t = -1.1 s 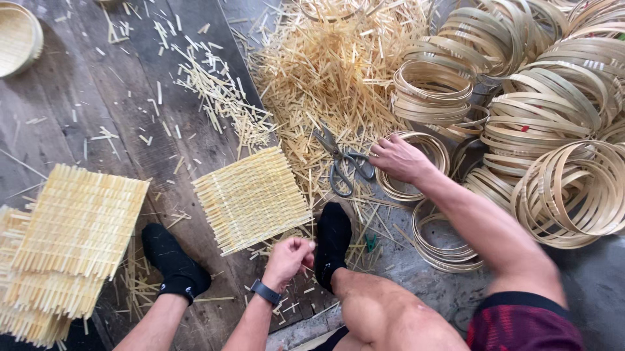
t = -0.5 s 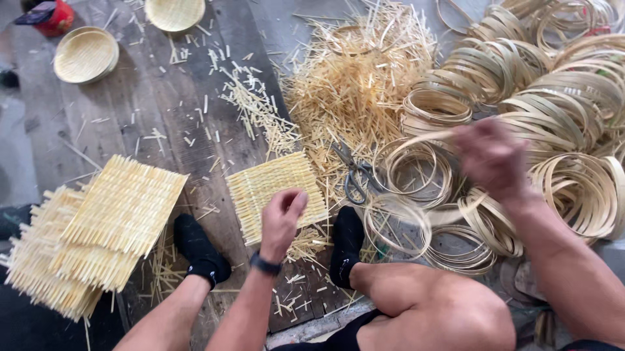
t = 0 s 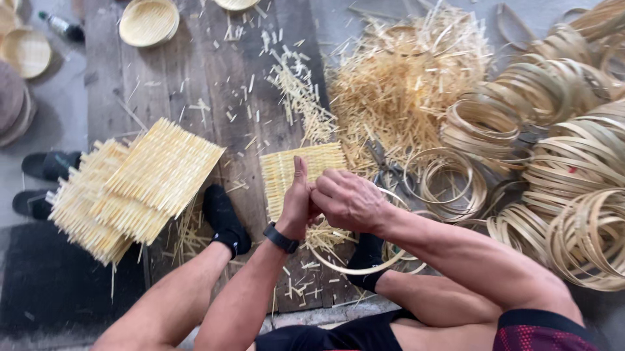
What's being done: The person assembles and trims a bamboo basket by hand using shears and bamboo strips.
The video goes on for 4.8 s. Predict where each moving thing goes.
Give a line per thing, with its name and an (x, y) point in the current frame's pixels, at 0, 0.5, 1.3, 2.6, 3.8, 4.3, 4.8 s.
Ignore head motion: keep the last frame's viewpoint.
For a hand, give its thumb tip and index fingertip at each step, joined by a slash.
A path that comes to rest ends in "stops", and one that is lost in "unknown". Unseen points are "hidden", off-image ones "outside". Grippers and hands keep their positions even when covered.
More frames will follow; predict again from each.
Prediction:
square woven bamboo mat: (301, 179) (301, 179) (301, 179) (301, 179) (310, 164) (305, 177) (310, 171)
thin bamboo ring: (357, 232) (308, 152) (301, 170) (306, 174) (307, 175) (304, 183) (306, 181)
left hand: (293, 160)/(314, 200) (255, 155)/(269, 156) (264, 169)/(264, 168) (278, 179)/(272, 174) (299, 147)/(298, 143) stops
right hand: (323, 203)/(320, 198) (357, 139)/(341, 148) (331, 163)/(336, 160) (333, 164)/(338, 160) (292, 211)/(286, 177) (306, 208)/(307, 213) (287, 217)/(297, 199)

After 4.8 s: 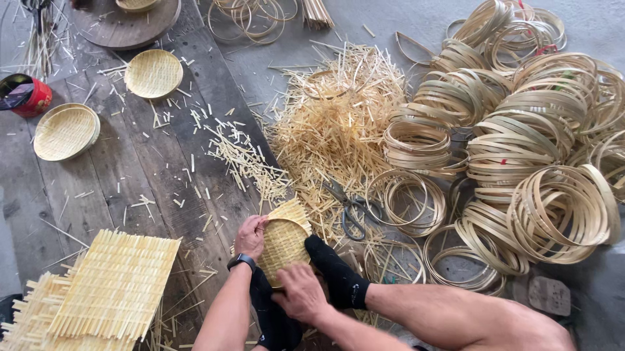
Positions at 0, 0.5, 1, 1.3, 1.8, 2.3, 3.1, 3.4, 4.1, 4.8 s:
square woven bamboo mat: (283, 243) (283, 234) (279, 250) (281, 249) (262, 276) (270, 262) (273, 257) (270, 250) (263, 248) (264, 247)
round wooden mold: hidden hidden hidden hidden (262, 263) (271, 257) (274, 255) (270, 250) stops
thin bamboo ring: (394, 265) (394, 265) (394, 265) (394, 265) (394, 265) (399, 273) (365, 255) (423, 222) (423, 191) (423, 191)
metal shears: (348, 205) (348, 205) (348, 205) (348, 205) (348, 205) (348, 205) (348, 205) (348, 205) (348, 205) (335, 218)
left hand: (265, 220)/(263, 217) (264, 220)/(265, 219) (264, 218)/(265, 219) (268, 217)/(267, 218) (267, 302)/(269, 289) (293, 256)/(263, 237) (294, 257)/(266, 235) (289, 253)/(264, 231) (290, 251)/(257, 228) (296, 251)/(260, 230)
right hand: (274, 299)/(280, 274) (273, 285)/(262, 260) (270, 217)/(267, 217) (284, 208)/(288, 213) (373, 244)/(376, 244) (369, 282)/(374, 261) (355, 305)/(359, 265) (398, 247)/(393, 241) (344, 232)/(362, 203) (351, 238)/(350, 234)

